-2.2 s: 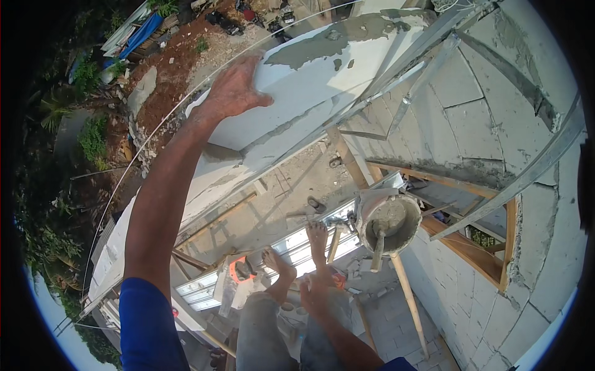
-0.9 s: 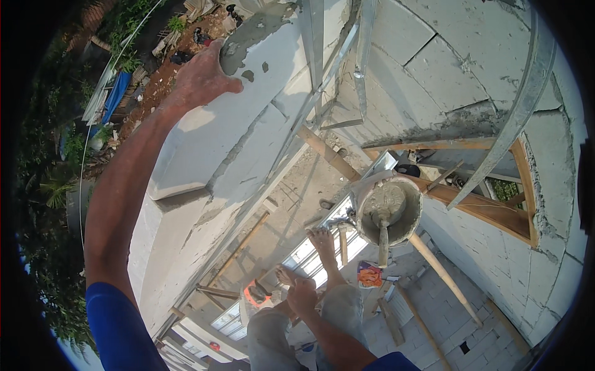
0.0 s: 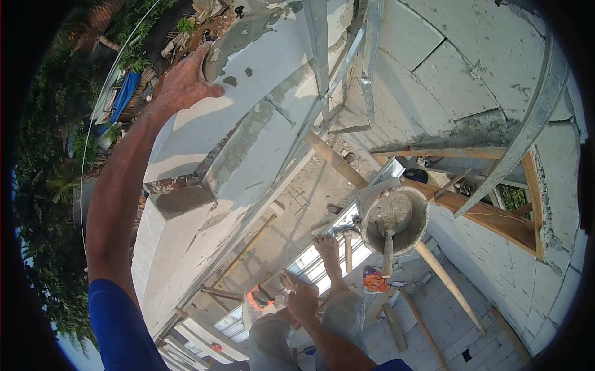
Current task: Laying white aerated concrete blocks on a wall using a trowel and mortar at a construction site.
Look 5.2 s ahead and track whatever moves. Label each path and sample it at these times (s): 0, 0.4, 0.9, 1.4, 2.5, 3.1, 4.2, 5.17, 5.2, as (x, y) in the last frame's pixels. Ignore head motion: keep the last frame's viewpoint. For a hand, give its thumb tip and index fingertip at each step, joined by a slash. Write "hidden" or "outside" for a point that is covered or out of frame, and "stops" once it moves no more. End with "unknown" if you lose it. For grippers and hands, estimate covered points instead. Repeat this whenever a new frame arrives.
white aerated concrete block with mortar smear: (232, 97) (224, 91) (185, 114) (186, 118) (191, 117) (164, 144) (183, 142) (158, 148) (156, 151)
left hand: (217, 87)/(207, 38) (199, 97)/(192, 46) (170, 108)/(182, 42) (176, 99)/(190, 39) (199, 124)/(212, 66) (205, 122)/(218, 69) (218, 100)/(206, 67) (140, 207)/(103, 188) (137, 209)/(101, 190)
right hand: (291, 290)/(298, 281) (292, 289)/(296, 277) (292, 288)/(295, 283) (290, 288)/(294, 281) (258, 82)/(274, 100) (232, 38)/(251, 62) (240, 33)/(241, 48) (225, 40)/(232, 53) (222, 42)/(230, 54)

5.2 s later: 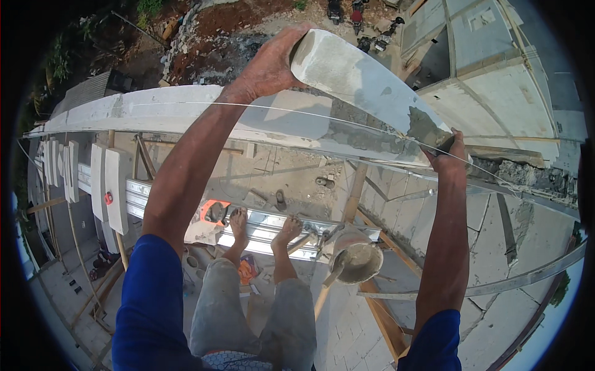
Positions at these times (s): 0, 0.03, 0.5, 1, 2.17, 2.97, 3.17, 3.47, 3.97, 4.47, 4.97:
white aerated concrete block with mortar smear: (370, 91) (367, 90) (342, 102) (343, 110) (280, 274) (225, 266) (230, 257) (232, 248) (238, 245) (243, 248) (243, 241)
left hand: (310, 88)/(313, 31) (309, 87)/(310, 29) (276, 100)/(269, 50) (272, 114)/(266, 63) (230, 341)/(201, 320) (201, 306)/(187, 280) (210, 299)/(193, 271) (211, 286)/(197, 257) (210, 281)/(198, 253) (218, 286)/(206, 254) (202, 271)/(194, 238)
right hand: (452, 126)/(438, 123) (451, 124)/(437, 121) (436, 124)/(428, 120) (436, 133)/(427, 128) (364, 229)/(358, 228) (289, 231)/(287, 234) (284, 225)/(282, 229) (280, 220)/(280, 225) (275, 225)/(291, 224) (284, 226)/(306, 222) (293, 255)/(295, 263)

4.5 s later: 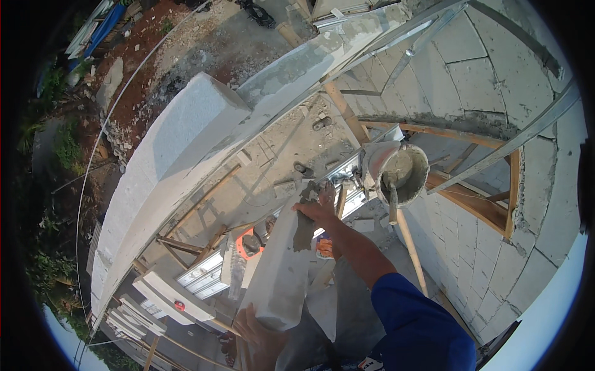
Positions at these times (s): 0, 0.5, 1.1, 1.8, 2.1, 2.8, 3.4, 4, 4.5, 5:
white aerated concrete block with mortar smear: (284, 260) (272, 261) (263, 255) (271, 254) (271, 252) (274, 257) (270, 257) (264, 262) (267, 260) (270, 257)
metal mortar trowel: (392, 192) (392, 192) (392, 192) (391, 197) (390, 196) (375, 141) (283, 102) (270, 100) (295, 84) (364, 28)
left hand: (290, 315)/(252, 306) (266, 317)/(231, 304) (246, 320)/(209, 305) (256, 317)/(223, 298) (254, 315)/(220, 297) (270, 315)/(239, 303) (278, 311)/(243, 307) (273, 315)/(237, 306) (270, 318)/(235, 304) (274, 319)/(232, 305)
right hand: (303, 201)/(315, 182) (333, 217)/(341, 220) (371, 206)/(382, 202) (391, 222)/(399, 215) (384, 225)/(395, 214) (372, 177)/(385, 167) (320, 117)/(321, 112) (318, 110)/(318, 103) (324, 107)/(326, 100) (352, 64)/(364, 59)

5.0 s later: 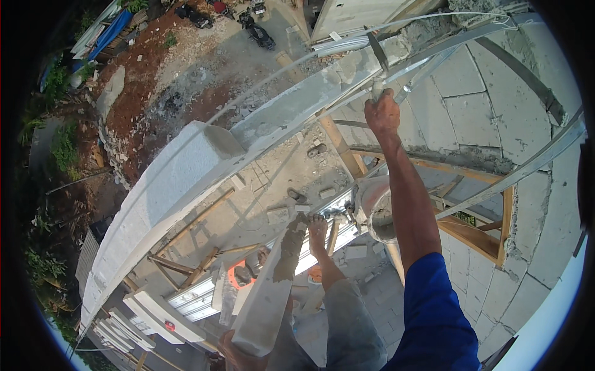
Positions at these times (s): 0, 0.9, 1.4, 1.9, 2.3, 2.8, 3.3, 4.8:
white aerated concrete block with mortar smear: (271, 288) (280, 284) (277, 284) (276, 286) (280, 284) stops
metal mortar trowel: (381, 63) (379, 54) (371, 63) (385, 70) (379, 56) (361, 100) (423, 103) (408, 55)
left hand: (271, 346)/(230, 330) (275, 344)/(244, 332) (278, 343)/(242, 330) (279, 339)/(246, 333) (283, 340)/(246, 330) (282, 338)/(246, 327) (281, 338)/(244, 328) (286, 344)/(243, 332)
right hand: (367, 101)/(379, 96) (372, 92)/(379, 87) (361, 103)/(370, 100) (370, 83)/(372, 89) (361, 86)/(368, 88) (358, 144)/(371, 137) (408, 142)/(417, 141) (411, 86)/(415, 89)

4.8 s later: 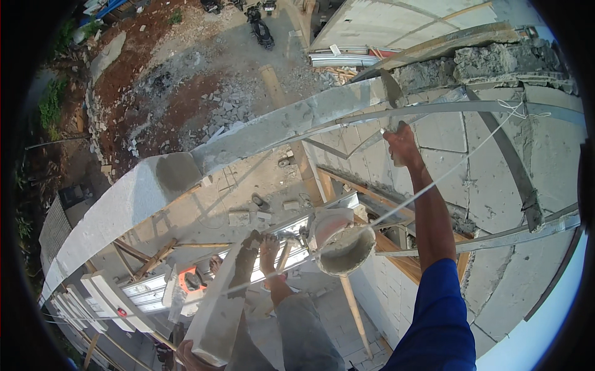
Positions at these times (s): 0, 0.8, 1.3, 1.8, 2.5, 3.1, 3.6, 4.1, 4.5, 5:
white aerated concrete block with mortar smear: (226, 299) (222, 300) (222, 301) (221, 303) (221, 306) (212, 308) (215, 307) (217, 304) (218, 307) (213, 309)
metal mortar trowel: (393, 97) (398, 92) (397, 94) (392, 165) (278, 156) (240, 182) (248, 166) (263, 137) (260, 136) (220, 193)
left hand: (225, 355)/(186, 340) (225, 349)/(192, 343) (230, 351)/(192, 341) (224, 350)/(189, 338) (217, 351)/(194, 342) (222, 349)/(190, 337) (220, 347)/(188, 334) (217, 348)/(187, 332) (215, 347)/(187, 333) (207, 347)/(178, 330)
right hand: (387, 132)/(391, 135) (382, 116)/(386, 115) (384, 125)/(389, 129) (369, 196)/(377, 196) (283, 192)/(296, 185) (253, 224)/(261, 211) (259, 210)/(268, 197) (256, 198)/(265, 185) (254, 197)/(262, 185) (238, 228)/(244, 219)

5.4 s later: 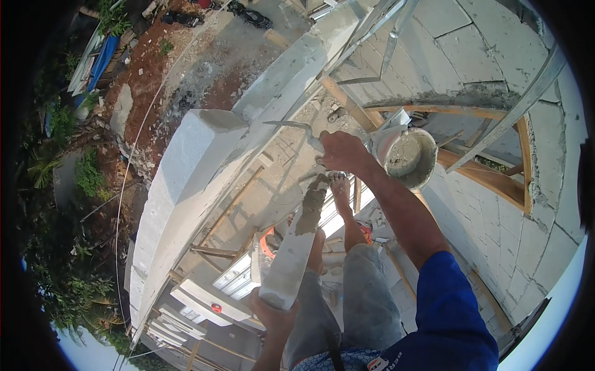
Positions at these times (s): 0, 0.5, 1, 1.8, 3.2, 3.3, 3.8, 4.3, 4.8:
white aerated concrete block with mortar smear: (295, 246) (287, 249) (287, 241) (292, 255) (297, 250) (298, 249) (285, 248) (277, 242) (278, 241)
metal mortar trowel: (299, 128) (302, 167) (378, 193) (318, 252) (325, 195) (327, 191) (328, 169) (312, 182) (324, 169)
left hand: (292, 299)/(258, 285) (286, 298)/(250, 283) (282, 294)/(242, 278) (293, 304)/(258, 292) (297, 308)/(263, 297) (296, 309)/(262, 298) (283, 310)/(245, 298) (263, 297)/(225, 284) (257, 290)/(227, 277)
right hand: (327, 151)/(328, 139) (327, 194)/(331, 182) (374, 227)/(383, 218) (345, 270)/(345, 257) (344, 215)/(342, 197) (345, 211)/(344, 191) (338, 194)/(339, 187) (328, 206)/(329, 198) (331, 185)/(332, 181)

